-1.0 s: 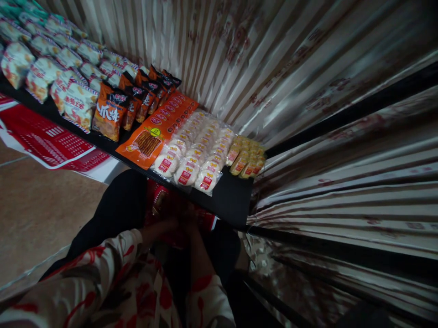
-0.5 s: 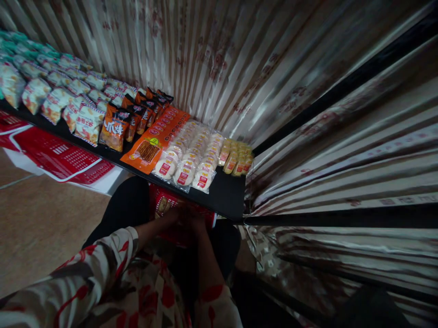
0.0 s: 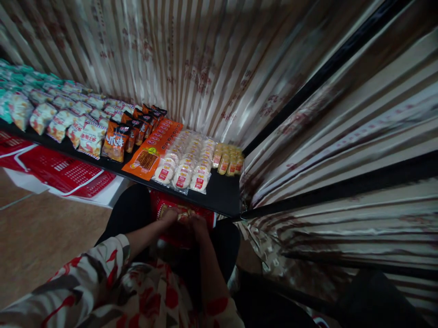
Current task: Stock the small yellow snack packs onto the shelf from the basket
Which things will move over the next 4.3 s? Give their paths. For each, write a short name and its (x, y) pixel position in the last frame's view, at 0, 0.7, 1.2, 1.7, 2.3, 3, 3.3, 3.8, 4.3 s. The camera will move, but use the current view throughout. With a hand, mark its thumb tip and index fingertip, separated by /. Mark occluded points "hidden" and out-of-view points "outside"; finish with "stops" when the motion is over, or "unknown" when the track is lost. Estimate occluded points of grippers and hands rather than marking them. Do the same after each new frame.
small yellow snack pack: (182, 216) (189, 223) (195, 221) (203, 212) (211, 200) (221, 186) (221, 184) (223, 177) (224, 173)
left hand: (177, 215)/(181, 214) (182, 218)/(186, 219) (190, 221)/(195, 221) (201, 213)/(202, 213) (204, 201)/(207, 202) (219, 194)/(221, 190) (222, 192)/(222, 189) (225, 189)/(225, 182) (224, 188)/(226, 176)
right hand: (189, 217)/(188, 216) (195, 213)/(197, 213) (197, 208)/(200, 207) (209, 200)/(209, 197) (215, 201)/(216, 197) (222, 193)/(223, 189) (223, 189)/(223, 188) (225, 183)/(224, 184) (225, 179)/(225, 180)

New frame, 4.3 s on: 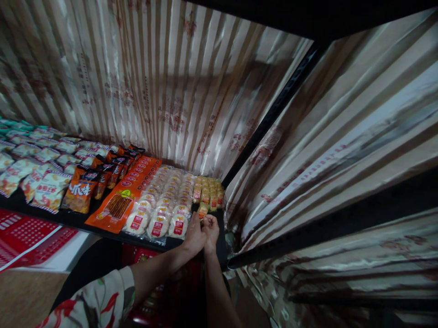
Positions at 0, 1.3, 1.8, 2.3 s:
small yellow snack pack: (203, 211) (201, 204) (199, 202) (197, 199)
left hand: (203, 231)/(205, 215) (202, 207)/(204, 204) unknown
right hand: (205, 218)/(205, 218) (202, 206)/(200, 205) (201, 208)/(199, 202) (205, 214)/(204, 207)

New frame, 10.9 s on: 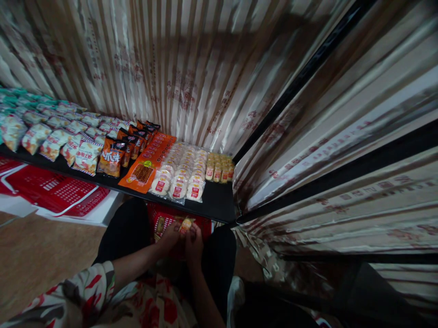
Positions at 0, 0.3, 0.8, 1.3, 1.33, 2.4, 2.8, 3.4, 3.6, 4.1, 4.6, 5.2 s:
small yellow snack pack: (185, 227) (187, 225) (194, 221) (203, 214) (203, 214) (216, 204) (220, 201) (225, 192) (226, 190) (228, 180) (235, 172) (235, 172)
right hand: (189, 231)/(191, 223) (190, 229)/(192, 221) (196, 225)/(199, 217) (207, 217)/(208, 211) (208, 217)/(208, 210) (214, 208)/(219, 201) (217, 205)/(223, 199) (223, 196)/(228, 191) (224, 195)/(228, 189) (226, 193)/(232, 188) (218, 189)/(220, 182) (224, 191)/(230, 183)

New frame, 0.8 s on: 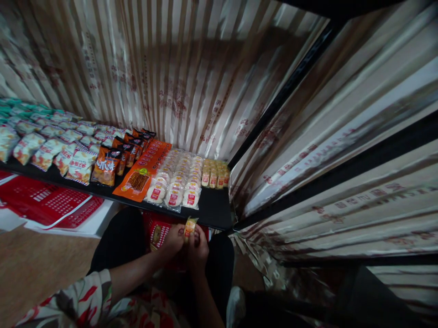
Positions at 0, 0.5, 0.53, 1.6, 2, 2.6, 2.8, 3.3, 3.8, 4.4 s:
small yellow snack pack: (190, 229) (199, 222) (199, 221) (212, 211) (216, 207) (221, 198) (221, 196) (223, 186) (230, 178) (230, 177)
left hand: (184, 232)/(190, 231) (191, 226)/(197, 223) (192, 226)/(197, 223) (207, 212)/(210, 213) (210, 209)/(212, 206) (218, 198)/(217, 196) (219, 195)/(218, 191) (222, 185)/(222, 182) (227, 179)/(228, 179) (228, 179)/(228, 177)
right hand: (192, 233)/(195, 225) (203, 225)/(203, 218) (204, 225)/(204, 218) (210, 215)/(215, 208) (213, 211)/(219, 205) (219, 203)/(224, 197) (220, 201)/(224, 195) (221, 199)/(228, 193) (214, 195)/(216, 188) (219, 197)/(225, 189)

